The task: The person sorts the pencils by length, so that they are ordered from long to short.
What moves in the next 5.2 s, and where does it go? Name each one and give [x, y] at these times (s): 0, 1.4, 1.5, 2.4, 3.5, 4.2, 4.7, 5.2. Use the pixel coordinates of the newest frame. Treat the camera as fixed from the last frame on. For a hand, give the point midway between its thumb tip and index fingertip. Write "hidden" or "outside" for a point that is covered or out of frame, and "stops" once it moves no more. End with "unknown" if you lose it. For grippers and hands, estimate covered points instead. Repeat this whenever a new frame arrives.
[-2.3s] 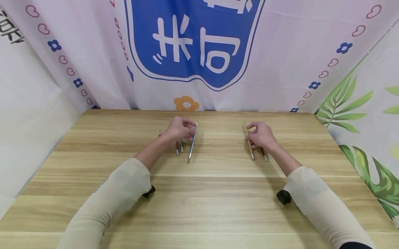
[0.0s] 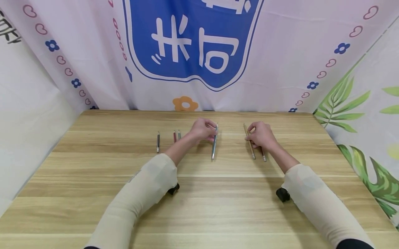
longer blue pencil: [214, 142] [231, 141] [232, 141] [238, 140] stops
left hand: [212, 131] [225, 130] [226, 130] [231, 130] [219, 128] [199, 123] [182, 122] [170, 124]
right hand: [241, 135] [241, 131] [240, 130] [238, 131] [231, 134] [228, 136] stops

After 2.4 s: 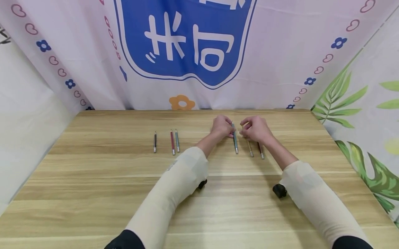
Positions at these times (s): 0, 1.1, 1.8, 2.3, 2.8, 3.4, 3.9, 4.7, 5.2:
left hand: [229, 128] [216, 126] [196, 122] [179, 122] [167, 123] [161, 129] [166, 132] [167, 131] [162, 131]
right hand: [235, 129] [228, 132] [225, 134] [226, 134] [225, 134] [226, 134] [225, 134] [225, 135] [220, 130]

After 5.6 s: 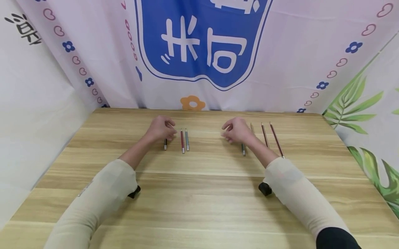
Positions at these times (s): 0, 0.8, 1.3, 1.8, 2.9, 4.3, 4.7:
short red pencil: [182, 140] [182, 140] [182, 140] [182, 140] [179, 146] [191, 136] [202, 135]
left hand: [170, 129] [172, 131] [177, 130] [173, 128] [167, 128] [177, 125] [180, 124]
right hand: [216, 132] [194, 136] [186, 135] [178, 135] [172, 139] [182, 130] [193, 130]

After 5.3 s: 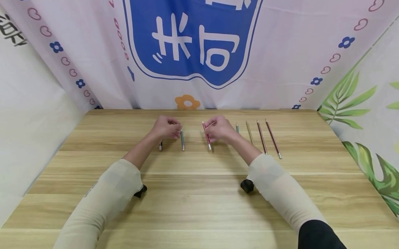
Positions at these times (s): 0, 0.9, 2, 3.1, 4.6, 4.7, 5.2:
short red pencil: [206, 136] [223, 134] [230, 135] [230, 138] stops
short blue pencil: [182, 140] [182, 141] [181, 141] [192, 139] [209, 136] [211, 137] [217, 137]
left hand: [176, 126] [178, 132] [178, 132] [190, 130] [206, 128] [208, 128] [213, 130]
right hand: [199, 131] [216, 129] [223, 129] [222, 133] stops

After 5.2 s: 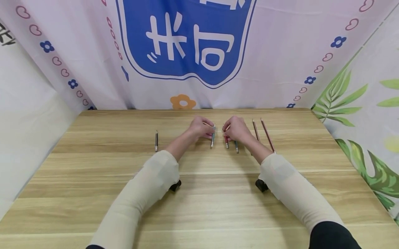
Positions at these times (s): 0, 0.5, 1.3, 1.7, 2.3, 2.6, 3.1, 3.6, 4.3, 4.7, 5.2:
left hand: [209, 130] [211, 129] [212, 130] [213, 131] [213, 131] [213, 131] [213, 131] [206, 130] [180, 127] [167, 127] [156, 130]
right hand: [217, 134] [217, 134] [217, 134] [217, 134] [217, 134] [217, 134] [217, 133] [217, 131] [209, 133] [207, 135] [207, 135]

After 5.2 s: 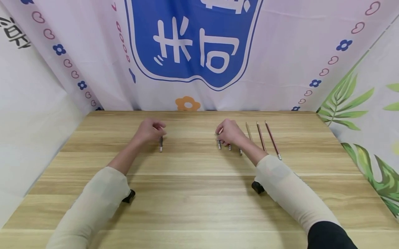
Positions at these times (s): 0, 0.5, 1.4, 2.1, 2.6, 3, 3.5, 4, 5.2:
short black pencil: [161, 142] [161, 142] [162, 141] [169, 140] [177, 139] [184, 137] [192, 137] [198, 137] [206, 138]
left hand: [161, 131] [159, 136] [158, 137] [165, 136] [175, 136] [182, 135] [190, 135] [195, 135] [204, 136]

